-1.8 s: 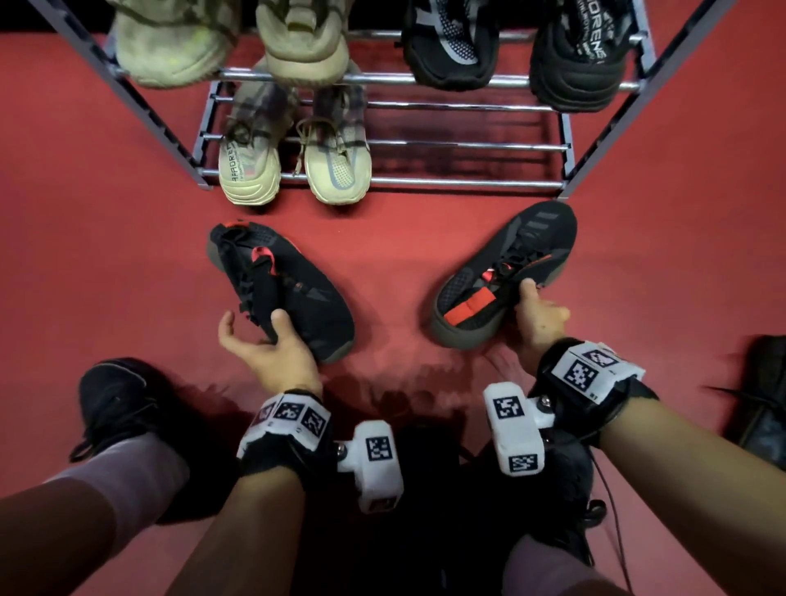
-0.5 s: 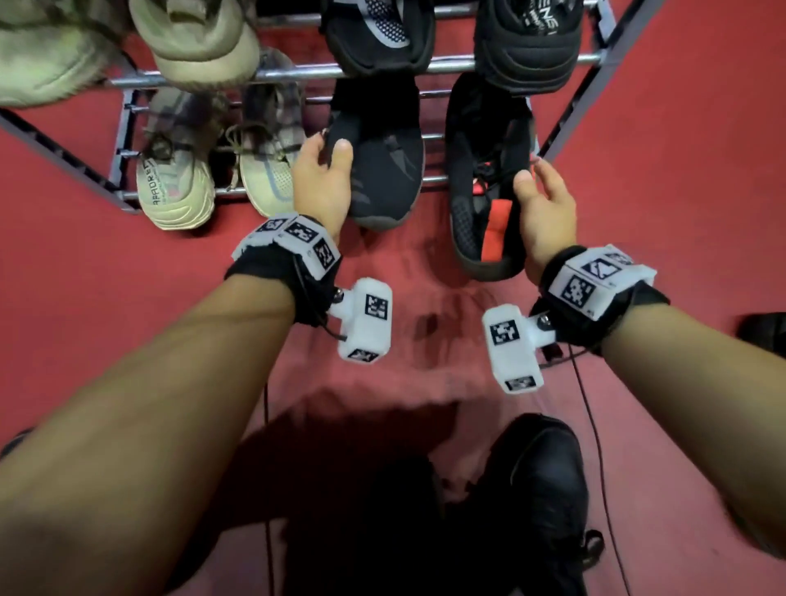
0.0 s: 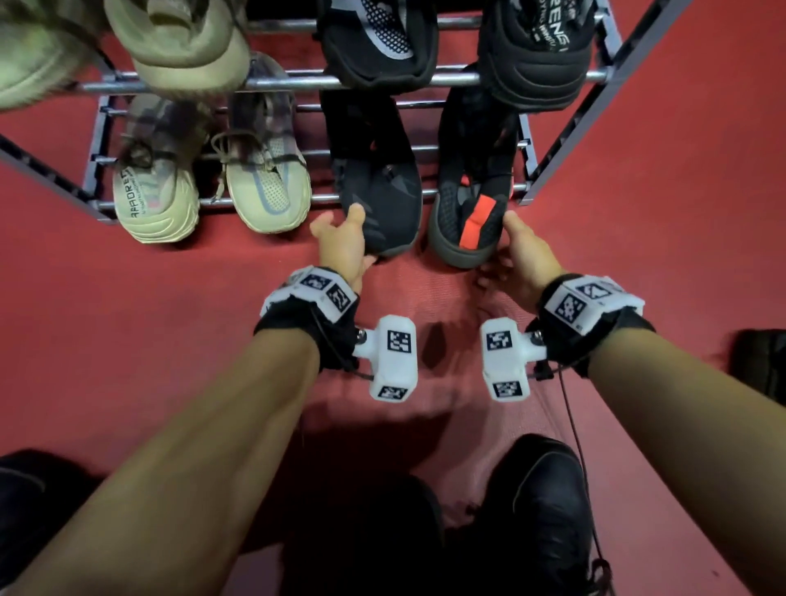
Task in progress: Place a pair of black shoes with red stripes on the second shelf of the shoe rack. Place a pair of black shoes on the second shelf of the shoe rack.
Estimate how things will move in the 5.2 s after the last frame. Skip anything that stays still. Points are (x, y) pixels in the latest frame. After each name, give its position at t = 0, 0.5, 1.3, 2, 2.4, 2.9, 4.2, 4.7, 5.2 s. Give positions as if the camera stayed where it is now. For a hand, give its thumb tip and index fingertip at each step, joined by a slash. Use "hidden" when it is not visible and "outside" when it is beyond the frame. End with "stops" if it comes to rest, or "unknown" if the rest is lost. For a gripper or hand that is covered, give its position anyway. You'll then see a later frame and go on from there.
black sneaker with red accents and grey toe stripes: (372, 170) (372, 162) (373, 147) (380, 171) stops
black sneaker with red heel stripe: (473, 176) (476, 167) (471, 141) (506, 197) stops
black shoe with orange toe marks: (411, 541) (411, 541) (411, 541) (411, 541) outside (419, 592) (451, 390) (454, 403) (442, 390)
black shoe with orange toe marks: (761, 366) (761, 366) (761, 366) (761, 366) (761, 366) outside (597, 344) (586, 339) (580, 338)
left hand: (363, 204)/(347, 212) (371, 245)/(365, 233) (366, 218)/(364, 212) (430, 325)/(441, 324) (414, 526)/(428, 475) (425, 455)/(428, 437) (476, 345)/(401, 278) (480, 359)/(483, 274) (412, 374)/(435, 301)
right hand: (495, 210)/(479, 225) (486, 247)/(487, 233) (497, 203)/(503, 194) (558, 264)/(556, 266) (629, 314)/(627, 312) (739, 366)/(733, 358) (585, 354)/(626, 330) (634, 368)/(625, 381) (615, 362)/(627, 368)

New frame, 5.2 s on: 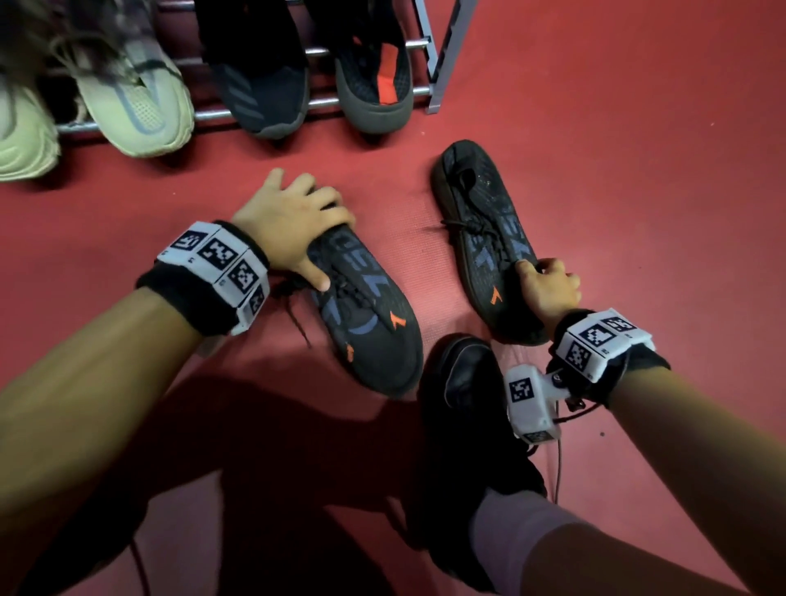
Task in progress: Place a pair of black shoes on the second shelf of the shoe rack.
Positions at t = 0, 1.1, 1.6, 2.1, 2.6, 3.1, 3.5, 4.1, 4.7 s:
black shoe with orange toe marks: (356, 301) (308, 263) outside hidden hidden hidden outside outside outside
black shoe with orange toe marks: (489, 241) (508, 206) outside hidden hidden hidden hidden hidden hidden
left hand: (330, 293)/(348, 220) (274, 286)/(253, 267) unknown
right hand: (523, 261)/(537, 267) (513, 191)/(518, 180) outside unknown

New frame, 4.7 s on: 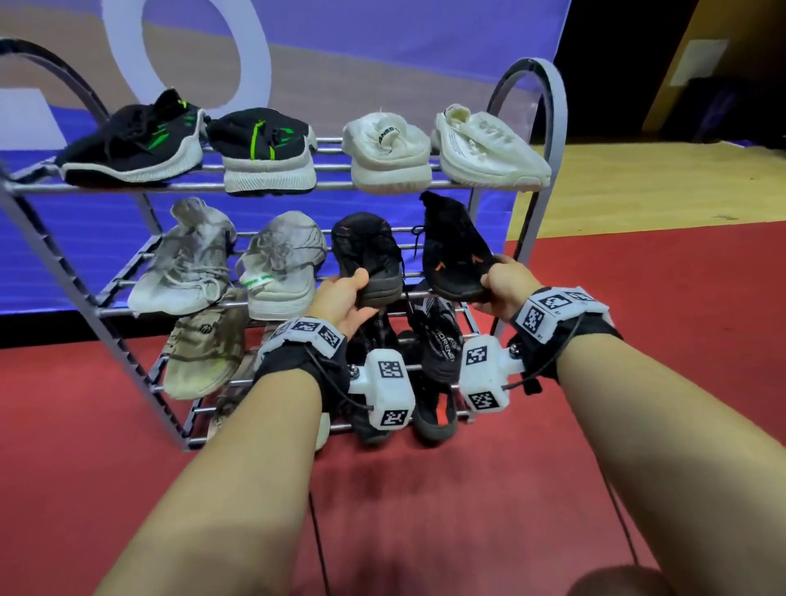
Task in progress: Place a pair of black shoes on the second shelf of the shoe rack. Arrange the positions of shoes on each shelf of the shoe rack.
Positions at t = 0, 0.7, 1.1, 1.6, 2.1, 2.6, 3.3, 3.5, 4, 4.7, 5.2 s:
black shoe with orange toe marks: (456, 251) (460, 257) (462, 257) (441, 241) stops
black sneaker with green stripes and white sole: (131, 144) (131, 144) (131, 144) (131, 144) (131, 144) (131, 144) (89, 102) (35, 31) (211, 23) (217, 158) (258, 106)
left hand: (367, 274)/(366, 273) (375, 277)/(369, 279) (381, 273)/(364, 282) (379, 283)/(379, 268) (210, 245)/(222, 235) (61, 151)/(37, 158) (40, 115)/(3, 88) outside outside outside/(7, 50) (199, 26)/(247, 149)
right hand: (484, 284)/(473, 260) (494, 294)/(479, 274) (493, 289)/(484, 280) (480, 297)/(478, 290) (372, 251)/(353, 256) (265, 179)/(272, 144) (258, 169)/(277, 152) (256, 148)/(280, 140) outside/(352, 11) (344, 134)/(314, 158) (330, 124)/(319, 122)

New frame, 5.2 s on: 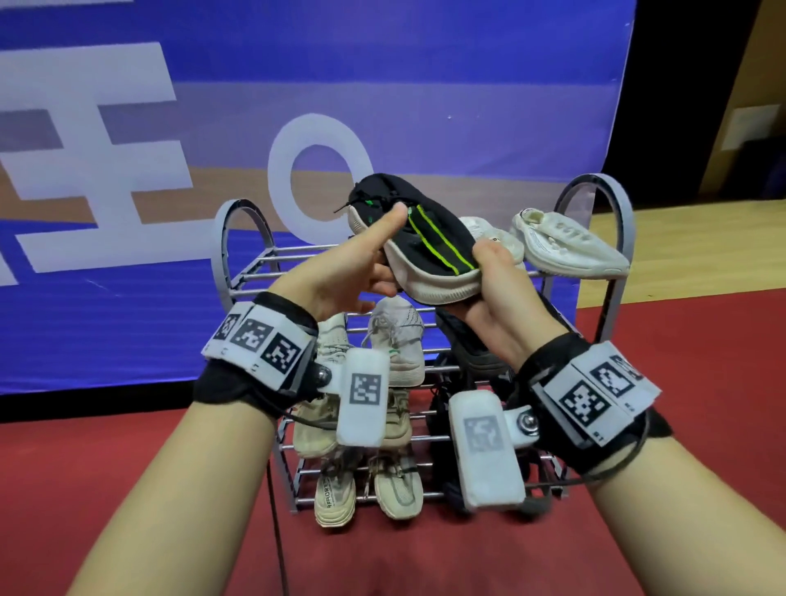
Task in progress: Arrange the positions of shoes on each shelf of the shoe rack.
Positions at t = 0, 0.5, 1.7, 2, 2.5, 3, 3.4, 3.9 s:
black sneaker with green stripes and white sole: (415, 237) (381, 226) (307, 256) (307, 255) (311, 253) (299, 257) stops
white sneaker with black-lettered heel tab: (570, 245) (570, 245) (570, 245) (570, 245) (570, 245) (570, 245) (569, 244) (575, 205)
left hand: (406, 206)/(419, 269) (385, 248)/(387, 252) (329, 273)/(297, 257) (318, 274)/(292, 251) (323, 261)/(281, 236) (477, 250)/(468, 230) (493, 264)/(478, 246) (485, 233)/(464, 210)
right hand: (468, 247)/(453, 243) (420, 250)/(418, 244) (387, 275)/(412, 251) (386, 273)/(409, 255) (398, 267)/(421, 239) (567, 256)/(573, 239) (588, 259)/(604, 268) (624, 234)/(620, 211)

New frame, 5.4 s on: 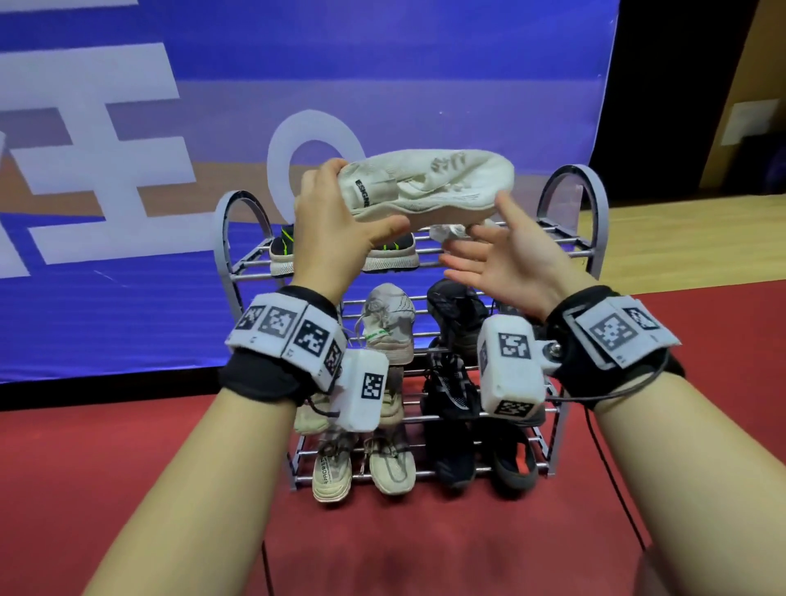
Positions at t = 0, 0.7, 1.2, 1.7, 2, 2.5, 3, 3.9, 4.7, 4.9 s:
black sneaker with green stripes and white sole: (284, 249) (284, 249) (284, 249) (284, 249) (284, 249) (284, 249) (284, 249) (316, 230) (292, 242) (294, 249)
white sneaker with black-lettered heel tab: (425, 187) (491, 199) (500, 219) (530, 216) (544, 216) (535, 235) stops
left hand: (405, 213)/(350, 160) (453, 201)/(452, 174) (511, 227)/(478, 190) (545, 218)/(507, 189) (479, 245)/(454, 218) (486, 245)/(462, 219) (474, 244)/(456, 238) (332, 237)/(296, 222) (314, 261)/(277, 242) (297, 287)/(261, 277)
right hand: (492, 190)/(453, 230) (527, 195)/(499, 203) (549, 202)/(503, 250) (558, 222)/(534, 243) (573, 214)/(557, 235) (565, 223)/(551, 234) (569, 223)/(553, 235) (397, 244)/(415, 219) (355, 263)/(396, 229) (389, 272)/(420, 246)

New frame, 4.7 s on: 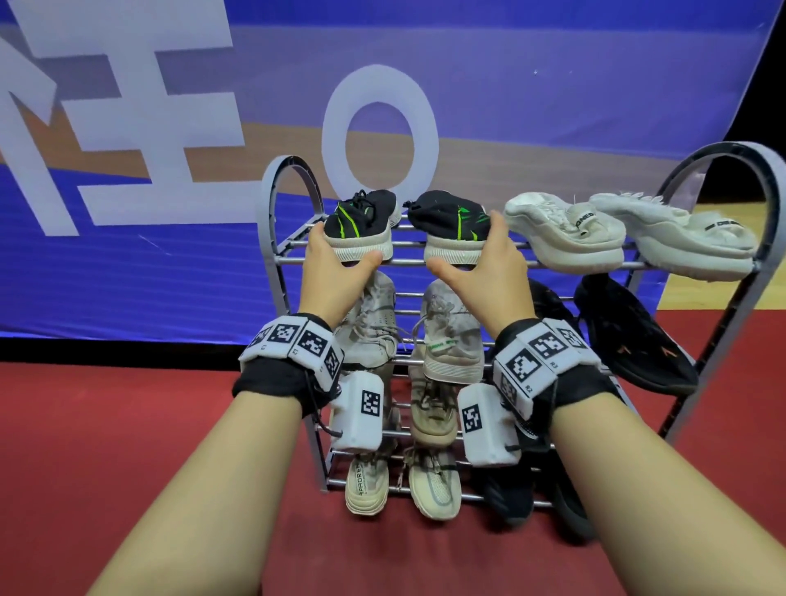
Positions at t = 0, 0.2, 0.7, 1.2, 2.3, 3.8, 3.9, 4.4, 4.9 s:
white sneaker with green heel tab: (370, 320) (370, 320) (370, 320) (365, 317) (351, 335) (426, 298) (425, 292) (430, 320) (403, 372)
left hand: (375, 248)/(332, 220) (352, 278)/(310, 262) (363, 344)/(317, 330) (388, 352)/(332, 331) (329, 382)/(330, 353) (435, 295)/(459, 334) (437, 297)/(450, 319) (360, 270)/(388, 294) (359, 292)/(401, 324)
right hand: (428, 256)/(482, 214) (470, 270)/(513, 240) (435, 350)/(474, 334) (451, 362)/(478, 337) (420, 361)/(437, 331) (441, 402)/(494, 320) (441, 397)/(495, 312) (506, 304)/(450, 346) (423, 345)/(395, 378)

